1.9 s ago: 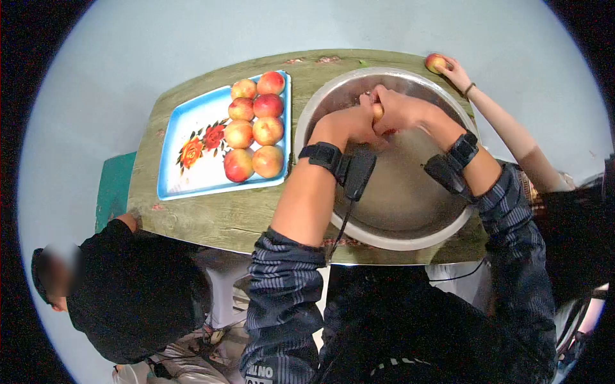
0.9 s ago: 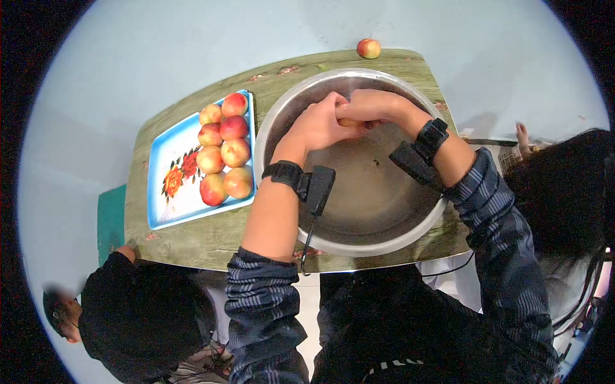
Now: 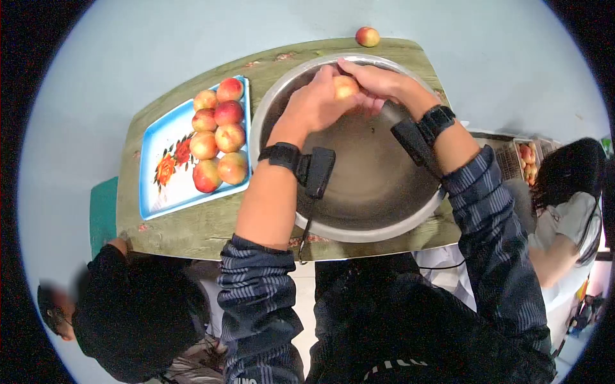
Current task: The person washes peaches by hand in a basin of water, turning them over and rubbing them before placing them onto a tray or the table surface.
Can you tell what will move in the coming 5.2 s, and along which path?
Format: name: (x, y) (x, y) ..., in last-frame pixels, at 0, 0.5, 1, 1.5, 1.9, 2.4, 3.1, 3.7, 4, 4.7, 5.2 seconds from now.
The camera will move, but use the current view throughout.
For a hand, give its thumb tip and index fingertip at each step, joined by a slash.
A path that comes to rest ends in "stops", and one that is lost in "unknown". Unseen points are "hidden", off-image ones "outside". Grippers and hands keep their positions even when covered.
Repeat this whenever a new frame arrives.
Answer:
large red and yellow peach: (345, 90) (354, 99) (352, 99) (356, 97) (355, 92) (362, 96) (342, 106) (357, 107) (356, 104) (360, 110) (342, 85)
left hand: (355, 99)/(333, 74) (352, 91)/(346, 77) (345, 77)/(344, 75) (361, 102)/(353, 81) (371, 105)/(343, 73) (371, 103)/(357, 72) (341, 108)/(346, 91) (363, 108)/(362, 87) (357, 121)/(360, 102) (360, 128)/(362, 119) (333, 64)/(326, 68)
right hand: (340, 57)/(352, 99) (341, 56)/(338, 85) (338, 53)/(341, 78) (336, 62)/(337, 89) (339, 63)/(349, 87) (346, 67)/(345, 92) (351, 77)/(359, 92) (336, 70)/(342, 93) (342, 67)/(348, 89) (338, 72)/(356, 101) (340, 54)/(327, 78)

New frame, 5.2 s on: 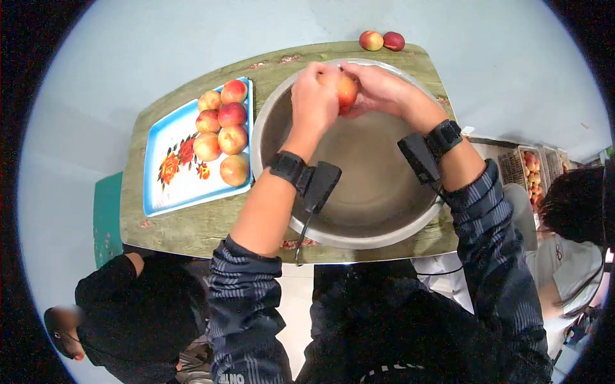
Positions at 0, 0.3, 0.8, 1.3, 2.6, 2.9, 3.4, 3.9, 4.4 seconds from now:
large red and yellow peach: (343, 91) (344, 84) (351, 87) (348, 89) (344, 117) (350, 110) (358, 111) (337, 84) (348, 86)
left hand: (334, 70)/(328, 73) (351, 68)/(331, 55) (362, 87)/(346, 64) (357, 104)/(342, 66) (354, 113)/(321, 105) (355, 123)/(334, 100) (366, 124)/(353, 113) (329, 63)/(330, 66) (340, 72)/(341, 66)
right hand: (342, 60)/(328, 84) (349, 51)/(332, 75) (345, 62)/(338, 80) (351, 58)/(352, 74) (332, 88)/(343, 106) (329, 92)/(348, 102) (343, 82)/(356, 103) (336, 58)/(318, 77) (350, 58)/(334, 80)

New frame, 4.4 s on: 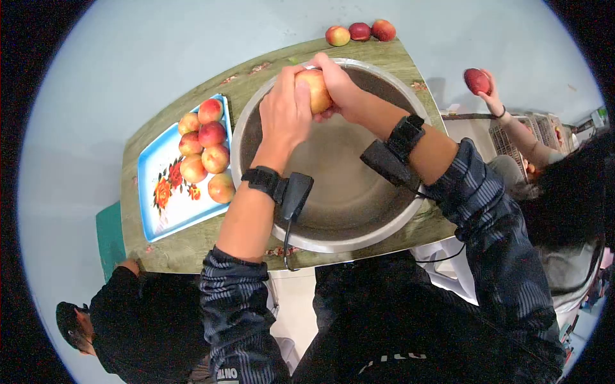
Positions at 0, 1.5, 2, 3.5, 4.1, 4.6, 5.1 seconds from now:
large red and yellow peach: (313, 91) (318, 85) (315, 83) (317, 81) (322, 106) (323, 111) (325, 106)
yellow-orange peach: (221, 188) (221, 188) (221, 188) (221, 188) (221, 188) (221, 188) (180, 186)
left hand: (301, 80)/(303, 72) (325, 110)/(305, 63) (297, 109)/(278, 83) (337, 91)/(308, 62) (338, 119)/(318, 106) (316, 128)/(297, 119) (204, 180)/(181, 164)
right hand: (311, 62)/(300, 86) (314, 56)/(312, 57) (298, 70)/(326, 86) (309, 55)/(303, 80) (304, 96)/(327, 104) (301, 97)/(323, 101) (307, 92)/(328, 95)

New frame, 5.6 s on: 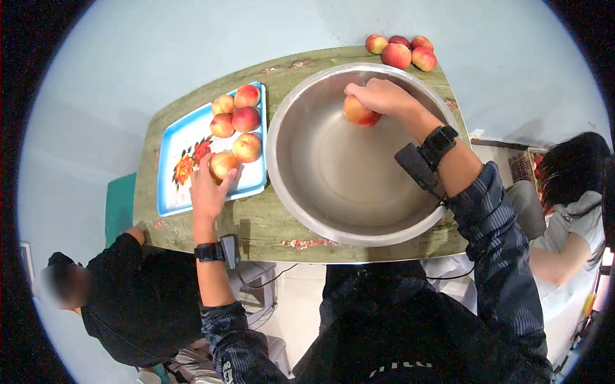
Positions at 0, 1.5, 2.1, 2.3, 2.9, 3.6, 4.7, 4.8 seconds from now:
large red and yellow peach: (361, 108) (361, 104) (355, 108) (358, 104) (349, 103) (353, 109) (369, 107) (370, 107)
pale yellow peach with pink blush: (224, 166) (237, 167) stops
left hand: (235, 172)/(213, 156) (360, 86)/(348, 95) (339, 80)/(345, 96) (350, 75)/(356, 94) (332, 81)/(343, 101) (361, 117)/(350, 97) (343, 84)/(348, 101) (346, 91)/(348, 105)
right hand: (347, 90)/(369, 102) (349, 74)/(367, 107) (341, 80)/(353, 94) (356, 66)/(353, 85) (341, 73)/(348, 98) (370, 102)/(374, 107) (349, 100)/(360, 101) (349, 101)/(362, 102)

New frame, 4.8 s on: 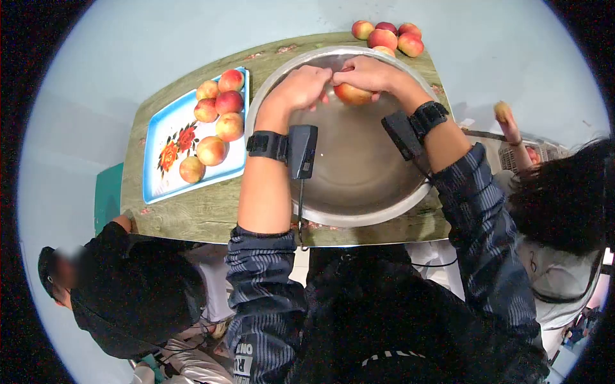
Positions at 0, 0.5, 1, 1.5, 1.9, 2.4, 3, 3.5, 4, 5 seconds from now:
large red and yellow peach: (354, 88) (327, 85) (220, 83) (202, 131) stops
yellow-orange peach: (192, 169) (192, 169) (192, 169) (192, 169) (192, 169) (208, 160) stops
left hand: (329, 72)/(330, 86) (316, 109)/(302, 74) (238, 85)/(208, 75) (206, 127)/(197, 134) (196, 130)/(184, 131) (212, 163)/(198, 150) (349, 100)/(337, 99) (327, 117)/(320, 110) (340, 109)/(327, 102) (351, 102)/(341, 100)
right hand: (331, 81)/(346, 84) (309, 64)/(309, 82) (307, 70)/(295, 68) (315, 68)/(316, 72) (320, 70)/(321, 76) (319, 67)/(323, 74) (334, 51)/(338, 52) (374, 38)/(383, 38) (358, 45)/(370, 43) (343, 38)/(349, 37)

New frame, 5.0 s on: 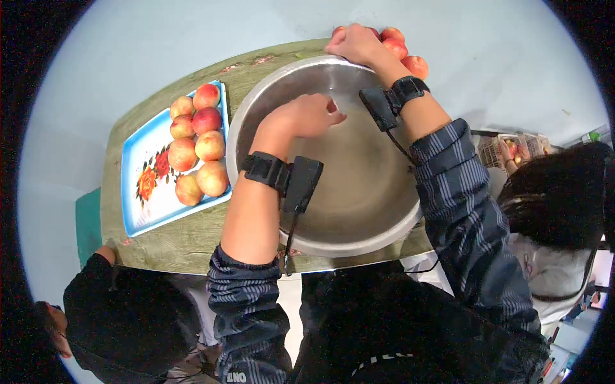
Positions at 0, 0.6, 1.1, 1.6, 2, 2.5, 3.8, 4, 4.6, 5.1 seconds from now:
small yellow-green and red peach: hidden (313, 111) (318, 111) (327, 118) (322, 118) (334, 115) (324, 106) (323, 111) (321, 109) (320, 106)
green leaf: hidden (301, 111) (305, 103) (309, 94) (314, 90) (318, 80) (362, 15) (344, 16) hidden hidden
left hand: (340, 117)/(328, 115) (293, 116)/(295, 113) (297, 121)/(296, 110) (299, 82)/(304, 75) (309, 78)/(310, 74) (328, 126)/(310, 124) (334, 125)/(312, 99) (331, 130)/(311, 106) (329, 129)/(307, 106) (334, 107)/(314, 96)
right hand: (328, 48)/(333, 46) (322, 128)/(325, 124) (332, 123)/(316, 91) (337, 128)/(334, 100) (321, 113)/(314, 102) (329, 98)/(333, 95) (342, 16)/(343, 9) (336, 16)/(330, 8) (318, 45)/(320, 44) (339, 98)/(346, 106)

